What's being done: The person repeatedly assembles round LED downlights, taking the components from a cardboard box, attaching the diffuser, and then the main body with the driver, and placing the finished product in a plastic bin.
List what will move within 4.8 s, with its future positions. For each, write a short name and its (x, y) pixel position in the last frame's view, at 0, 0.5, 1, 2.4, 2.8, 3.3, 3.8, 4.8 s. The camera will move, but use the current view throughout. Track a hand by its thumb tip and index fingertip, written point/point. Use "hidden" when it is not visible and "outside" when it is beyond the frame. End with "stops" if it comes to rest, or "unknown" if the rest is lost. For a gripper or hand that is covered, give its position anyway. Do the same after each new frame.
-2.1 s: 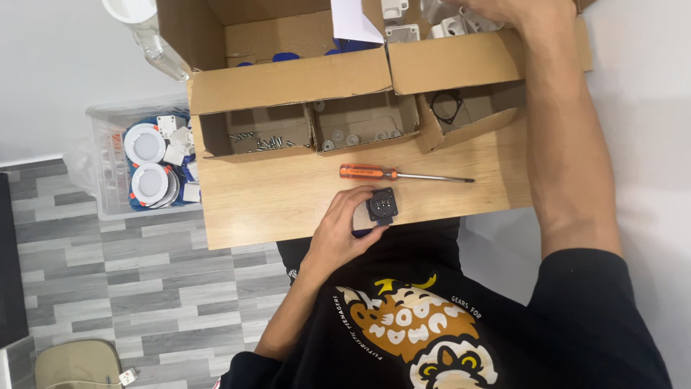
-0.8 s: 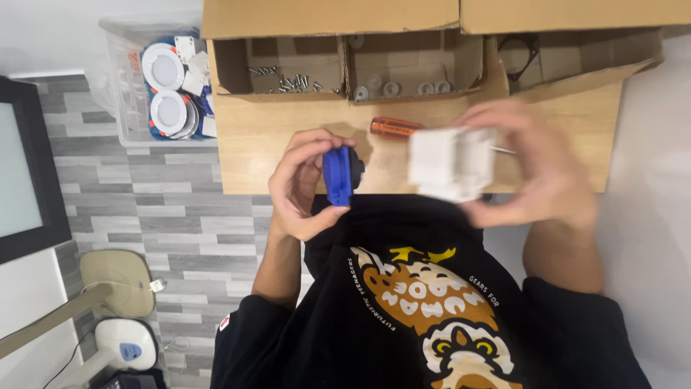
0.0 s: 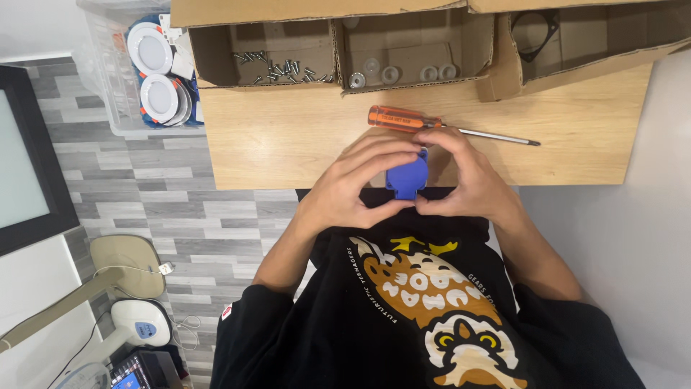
blue socket cover with black insert: (407, 176) (408, 172) (407, 170) (401, 184) (401, 179) (395, 172) (398, 176) (406, 194)
white socket housing: (422, 169) (406, 165) (396, 162) (387, 191) (386, 186) (399, 164) (404, 154) (414, 170)
small white plastic plug: hidden hidden hidden (351, 72) (449, 161) (431, 182) (429, 180) hidden
left hand: (416, 201)/(419, 157) (421, 203)/(421, 156) (419, 198)/(415, 157) (403, 206)/(417, 179) (407, 199)/(420, 174) (411, 192)/(401, 164) (412, 191)/(402, 171) (419, 210)/(411, 194)
right hand: (411, 193)/(422, 132) (410, 193)/(422, 133) (415, 213)/(412, 146) (362, 99)/(350, 70) (442, 176)/(454, 159) (429, 186)/(437, 181) (428, 180)/(433, 172) (443, 216)/(452, 180)

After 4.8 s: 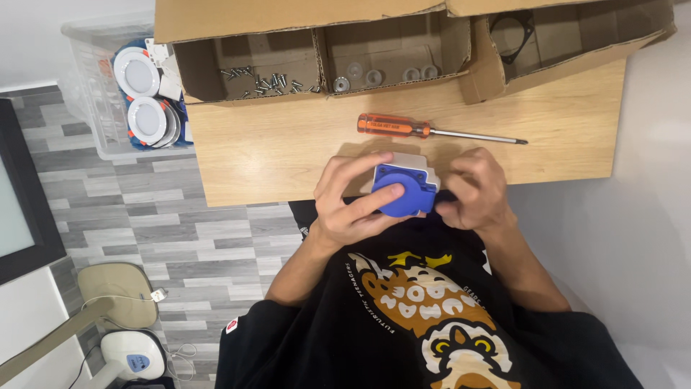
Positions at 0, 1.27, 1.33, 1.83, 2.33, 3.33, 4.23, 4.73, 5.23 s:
blue socket cover with black insert: (403, 191) (393, 194) (393, 192) (404, 178) (394, 159) (396, 169) (399, 190) (399, 190) (404, 182)
white socket housing: (409, 166) (366, 181) (364, 178) (371, 169) (362, 152) (370, 173) (381, 196) (381, 196) (387, 198)
orange-handled screwdriver: (429, 130) (428, 131) (429, 132) (556, 161) (429, 100) (422, 70) (537, 125) (549, 133) (540, 135)
small metal screw: hidden hidden hidden hidden hidden (258, 50) (344, 143) (379, 163) (420, 180)
left hand: (417, 208)/(408, 191) (408, 217)/(406, 193) (409, 214)/(406, 190) (413, 207)/(410, 176) (401, 185)/(405, 154) (417, 209)/(403, 161) (350, 145)/(342, 139) (381, 163)/(378, 156) (433, 205)/(405, 162)
right hand: (441, 215)/(446, 179) (387, 137)/(382, 110) (386, 137)/(380, 111) (574, 182)/(561, 155) (461, 103)/(453, 64) (459, 96)/(508, 43) (647, 168)/(603, 138) (664, 175)/(611, 107) (628, 149)/(595, 107)

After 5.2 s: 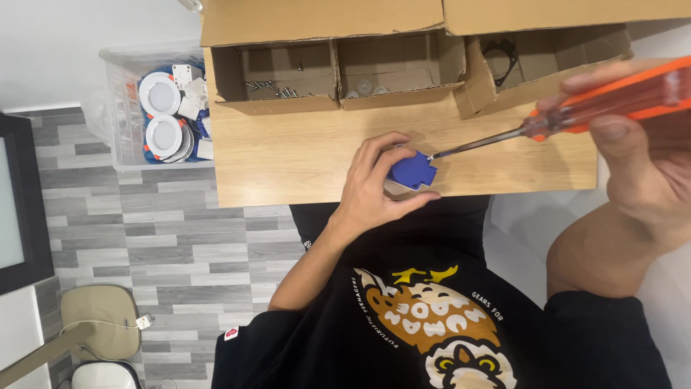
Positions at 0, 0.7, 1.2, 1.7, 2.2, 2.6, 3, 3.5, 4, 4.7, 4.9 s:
orange-handled screwdriver: (533, 128) (488, 131) (486, 138) (486, 138) (487, 140) (486, 137) (484, 148) (484, 146) (484, 149) (485, 150) (483, 145)
right hand: (606, 112)/(577, 88) (498, 135)/(575, 41) (461, 153)/(555, 61) (482, 149)/(546, 74) (525, 145)/(553, 67) (468, 156)/(531, 77) (531, 155)/(544, 98) (457, 184)/(533, 95) (504, 166)/(537, 93) (529, 161)/(542, 105) (484, 166)/(534, 89)

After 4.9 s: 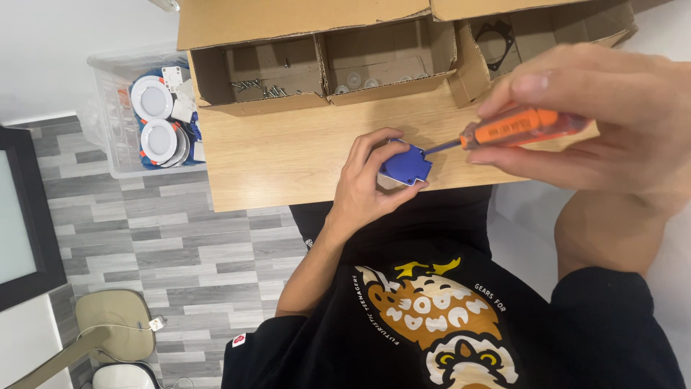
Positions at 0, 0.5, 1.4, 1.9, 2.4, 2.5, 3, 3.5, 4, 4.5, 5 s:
orange-handled screwdriver: (470, 137) (473, 146) (462, 150) (452, 143) (512, 93) (483, 73) (322, 53) (323, 52) (494, 69) (520, 124) (517, 137)
small metal screw: (286, 62) (286, 62) (286, 62) (286, 62) (286, 62) (286, 62) (296, 69) (308, 77) (320, 85) (348, 133) (355, 140)
left hand: (427, 183)/(405, 146) (428, 183)/(406, 147) (429, 183)/(406, 146) (427, 177)/(404, 145) (424, 189)/(399, 145) (421, 186)/(403, 143) (412, 174)/(396, 140) (415, 179)/(395, 142) (335, 160)/(330, 140) (352, 146)/(341, 126) (355, 148)/(355, 139)
right hand: (473, 158)/(518, 75) (524, 148)/(525, 101) (489, 148)/(492, 118) (454, 165)/(504, 92) (619, 90)/(588, 29) (577, 78)/(550, 22) (353, 76)/(372, 64) (345, 70)/(359, 55) (586, 77)/(561, 41) (620, 136)/(590, 105) (613, 152)/(584, 121)

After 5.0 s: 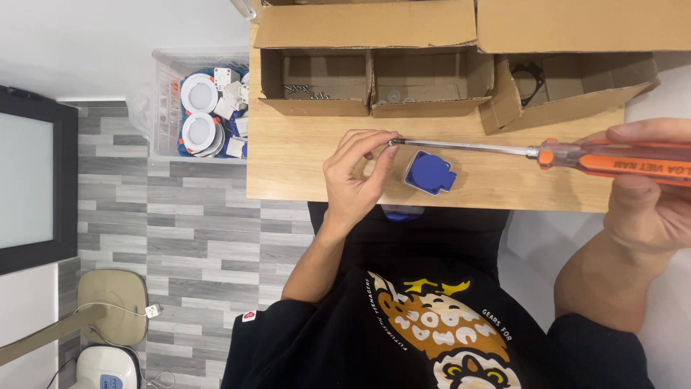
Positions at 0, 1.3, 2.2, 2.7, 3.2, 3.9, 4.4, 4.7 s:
white socket housing: (415, 176) (416, 190) stops
orange-handled screwdriver: (545, 155) (565, 168) (510, 165) (513, 170) (513, 170) (514, 174) stops
small metal screw: (392, 143) (459, 179) stops
left hand: (395, 146)/(396, 137) (427, 195)/(449, 168) (439, 203)/(449, 170) stops
right hand: (635, 173)/(609, 148) (643, 166)/(619, 128) (526, 174)/(596, 109) (491, 194)/(587, 118) (499, 185)/(568, 122) (543, 194)/(567, 136) (509, 210)/(568, 143) (541, 196)/(541, 146)

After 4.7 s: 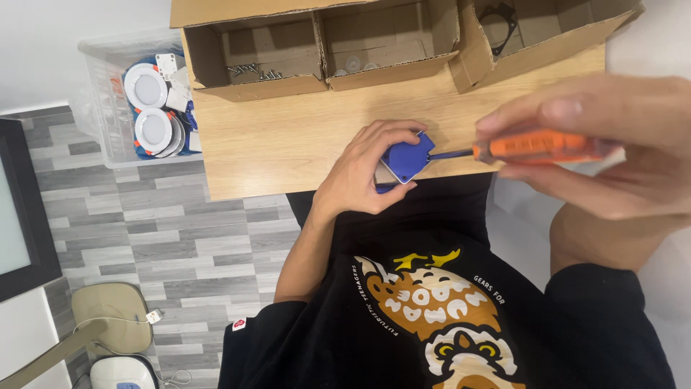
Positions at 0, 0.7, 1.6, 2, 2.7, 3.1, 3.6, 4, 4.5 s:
white socket housing: (388, 171) (388, 171) (387, 171) (387, 172) (387, 172) (387, 173) (388, 175) (393, 181) (393, 185)
orange-handled screwdriver: (483, 151) (477, 159) (476, 157) (477, 147) (475, 150) (476, 162) (477, 152) (485, 161) (480, 173)
small metal screw: (428, 158) (429, 158) (432, 158) (431, 158) (431, 157) (433, 158) (440, 166) (456, 193) (458, 214)
left hand: (417, 182)/(419, 143) (417, 182)/(420, 142) (419, 182)/(427, 149) (421, 187)/(425, 151) (421, 185)/(425, 149) (421, 184)/(425, 151) (423, 186)/(426, 153) (425, 191)/(429, 157) (424, 194)/(427, 158)
right hand: (516, 166)/(509, 112) (537, 174)/(530, 130) (513, 170)/(520, 120) (432, 162)/(518, 111) (458, 172)/(513, 115) (519, 172)/(517, 145) (507, 156)/(501, 103) (469, 168)/(517, 83) (495, 157)/(499, 102)

